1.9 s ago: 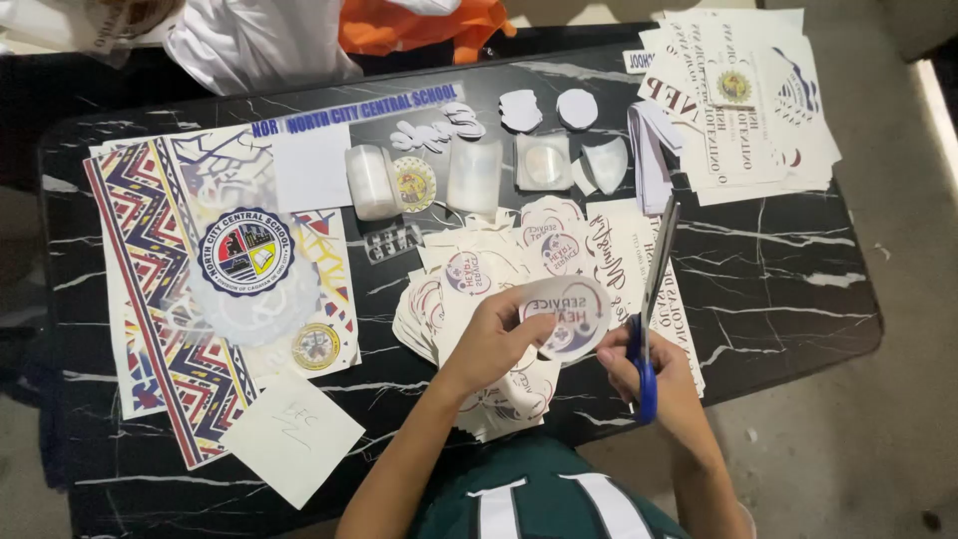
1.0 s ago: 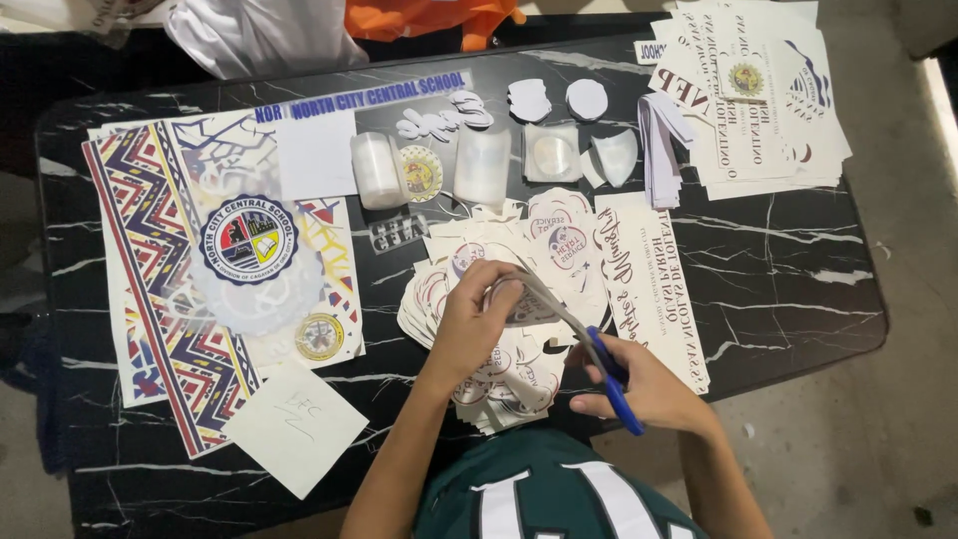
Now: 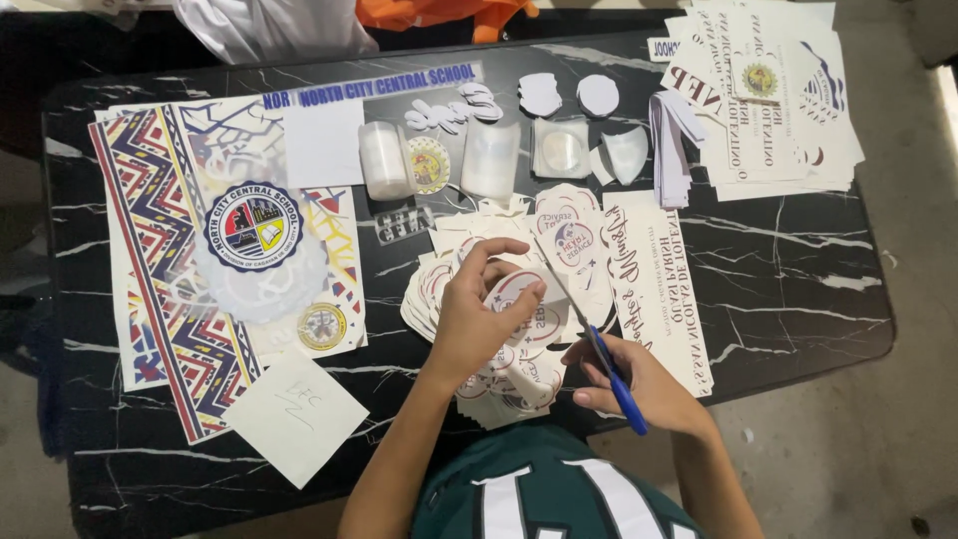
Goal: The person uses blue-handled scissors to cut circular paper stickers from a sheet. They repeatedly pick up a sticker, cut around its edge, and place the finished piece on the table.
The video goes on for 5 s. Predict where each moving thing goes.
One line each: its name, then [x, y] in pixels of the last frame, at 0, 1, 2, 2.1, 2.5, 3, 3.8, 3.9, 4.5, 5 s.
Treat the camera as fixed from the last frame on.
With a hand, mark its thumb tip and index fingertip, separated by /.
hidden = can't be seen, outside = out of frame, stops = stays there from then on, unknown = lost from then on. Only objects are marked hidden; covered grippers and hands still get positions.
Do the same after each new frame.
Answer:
blue-handled scissors: [587, 329] [590, 332] [594, 335] [595, 330] [618, 335] [612, 347] [608, 344] [609, 344] [610, 335] [624, 342]
round Heart Service paper sticker: [528, 307] [529, 309] [531, 287] [532, 282] [558, 256] [566, 221] stops
left hand: [540, 291]/[526, 251] [544, 292]/[528, 250] [544, 278]/[534, 247] [537, 271]/[531, 246] [551, 253]/[548, 233] [558, 228]/[545, 218] [555, 251]/[551, 243] [566, 278]/[557, 241] [557, 264]/[554, 248] [541, 273]/[555, 246]
right hand: [573, 403]/[571, 367] [575, 398]/[572, 379] [571, 374]/[577, 383] [574, 364]/[577, 374] [591, 357]/[590, 369] [587, 363]/[585, 371] [582, 363]/[580, 372] [583, 361]/[581, 371] [583, 355]/[584, 363] [593, 358]/[592, 366]

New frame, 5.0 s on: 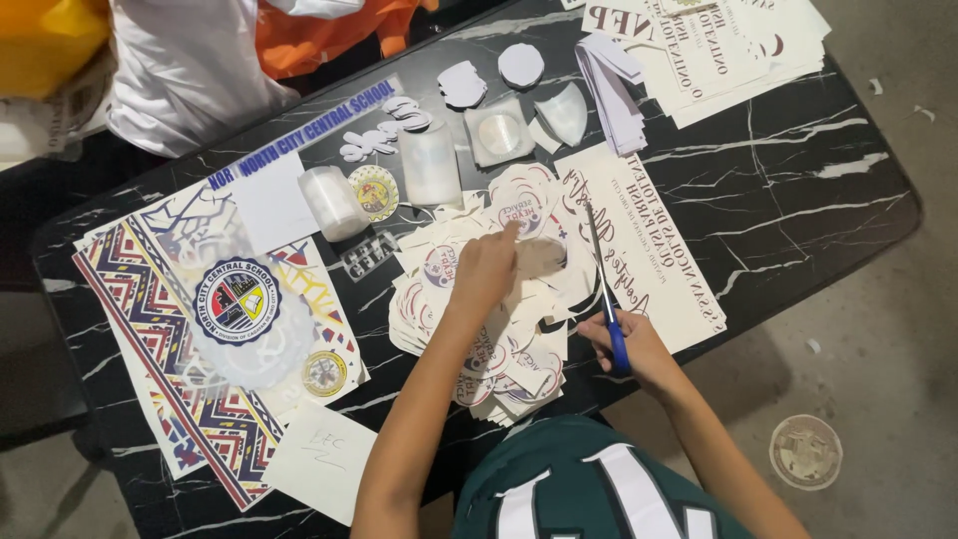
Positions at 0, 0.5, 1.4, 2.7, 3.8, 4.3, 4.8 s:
blue-handled scissors: [609, 304] [690, 247] [662, 274] [578, 332] [587, 334] stops
round Heart Service paper sticker: [539, 258] [581, 270] [581, 293] [520, 286] [518, 290] stops
left hand: [510, 257]/[515, 227] [564, 295]/[572, 272] [585, 305]/[577, 283] [527, 290]/[517, 279] [526, 296]/[517, 282] [520, 295]/[506, 277] [516, 294]/[502, 276]
right hand: [581, 328]/[584, 335] [633, 284]/[632, 281] [618, 319]/[618, 318] [585, 398]/[554, 363] [583, 397]/[593, 396] [586, 396]/[600, 398] [584, 403]/[605, 400]

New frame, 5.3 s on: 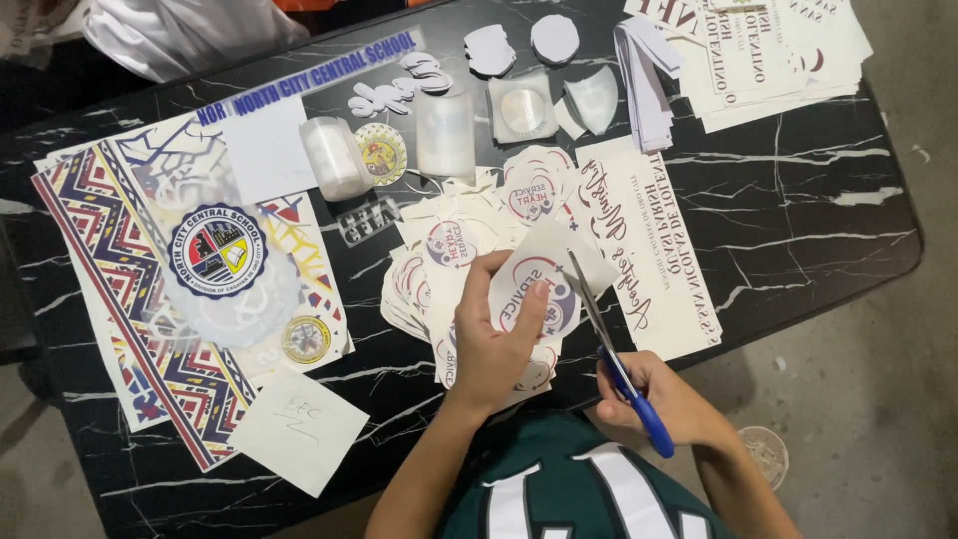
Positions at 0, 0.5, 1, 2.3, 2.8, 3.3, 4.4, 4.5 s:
blue-handled scissors: [605, 341] [605, 337] [608, 341] [611, 330] [611, 336] [603, 322] [581, 306] [579, 304]
round Heart Service paper sticker: [542, 287] [536, 288] [541, 292] [544, 300] [542, 305] [538, 294] [518, 254] [515, 253]
left hand: [543, 285]/[528, 265] [542, 284]/[528, 264] [555, 291]/[542, 267] [560, 288]/[552, 278] [559, 294]/[554, 287] [553, 281]/[546, 280] [542, 265]/[531, 242] [538, 262]/[528, 242]
right hand: [599, 412]/[621, 407] [600, 409]/[616, 410] [607, 423]/[620, 414] [602, 407]/[620, 404] [600, 409]/[624, 404] [596, 389]/[611, 386] [563, 345]/[585, 360] [563, 347]/[584, 360]

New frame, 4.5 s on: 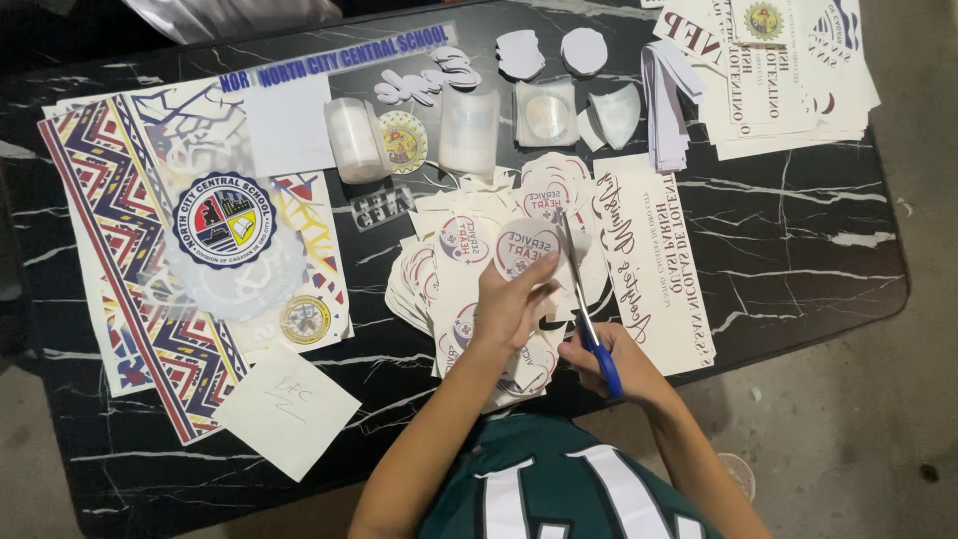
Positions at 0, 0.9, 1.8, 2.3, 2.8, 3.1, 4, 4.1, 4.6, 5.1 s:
round Heart Service paper sticker: [527, 250] [533, 253] [539, 263] [538, 262] [534, 262] [529, 248] [532, 175] [538, 181] [541, 192] [536, 193]
left hand: [551, 261]/[540, 241] [561, 264]/[546, 248] [564, 282]/[553, 252] [557, 285]/[549, 251] [552, 286]/[544, 247] [523, 254]/[531, 238] [535, 191]/[534, 188] [536, 196]/[537, 190] [536, 227]/[508, 195] [462, 281]/[401, 216]
right hand: [563, 349]/[581, 364] [579, 352]/[584, 370] [587, 362]/[593, 380] [581, 365]/[597, 375] [570, 357]/[590, 374] [574, 346]/[588, 352] [578, 358]/[596, 357] [582, 357]/[598, 356] [578, 352]/[598, 350] [573, 351]/[595, 351]

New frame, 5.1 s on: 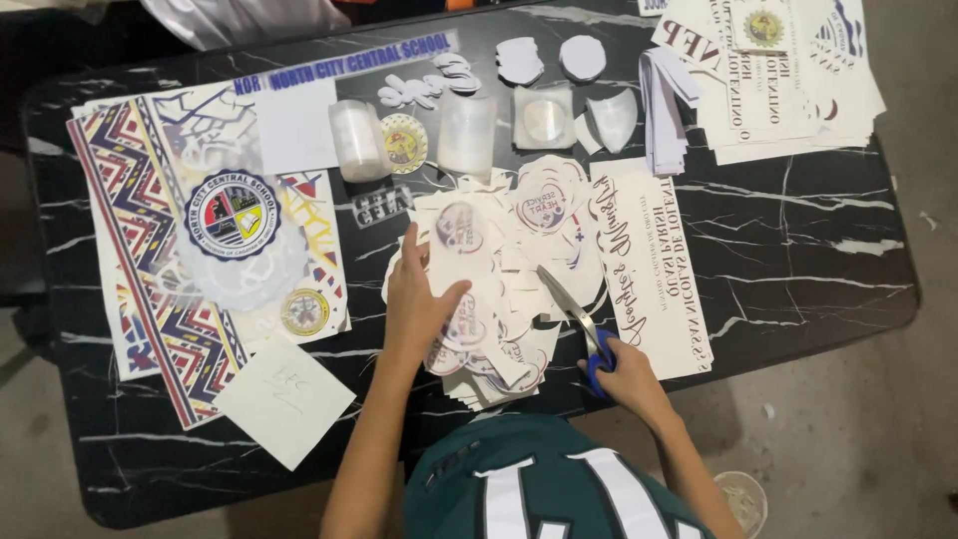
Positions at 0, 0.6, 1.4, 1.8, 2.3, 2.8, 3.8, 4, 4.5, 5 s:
blue-handled scissors: [582, 319] [593, 296] [604, 326] [601, 316] stops
paper strip printed with stickers: [464, 274] [460, 269] [527, 290] [536, 284] [535, 281] [534, 279] [531, 293] [532, 296] [533, 299] [536, 304]
left hand: [472, 290]/[414, 224] [437, 260]/[430, 248] [511, 263]/[513, 231] [525, 262]/[531, 231] [512, 252]/[527, 225] [509, 254]/[524, 222] [511, 260]/[525, 228] [516, 263]/[528, 230] [523, 273]/[531, 226] [520, 280]/[539, 254]
right hand: [582, 363]/[605, 364] [577, 339]/[597, 337] [646, 380]/[633, 377] [637, 369]/[635, 367] [646, 369]/[648, 366] [630, 365]/[653, 364] [622, 378]/[636, 368] [620, 376]/[635, 368] [622, 371]/[642, 361] [619, 371]/[638, 359]

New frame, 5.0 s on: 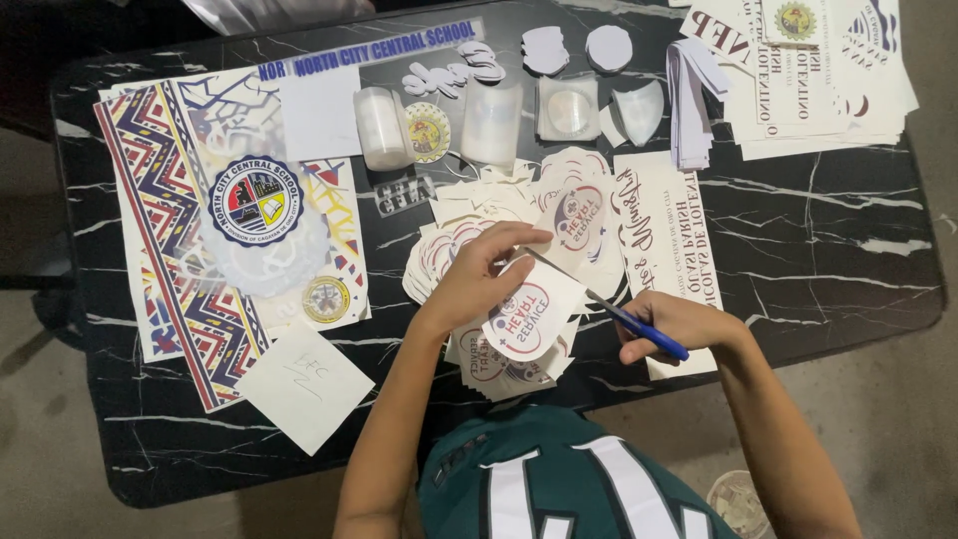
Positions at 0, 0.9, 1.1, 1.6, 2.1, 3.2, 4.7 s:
blue-handled scissors: [608, 305] [604, 308] [602, 308] [596, 308] [599, 309] [591, 305] [584, 268]
paper strip printed with stickers: [545, 284] [540, 296] [542, 300] [549, 300] [542, 302] [543, 304] [509, 261]
left hand: [529, 265]/[548, 239] [535, 278]/[547, 241] [540, 285]/[550, 245] [542, 291]/[551, 244] [541, 290]/[549, 240] [543, 303]/[554, 245] [485, 263]/[463, 221]
right hand: [626, 359]/[645, 348] [637, 362]/[649, 350] [633, 362]/[645, 350] [617, 361]/[637, 345] [621, 363]/[642, 345] [614, 361]/[637, 339] [587, 321]/[599, 324]

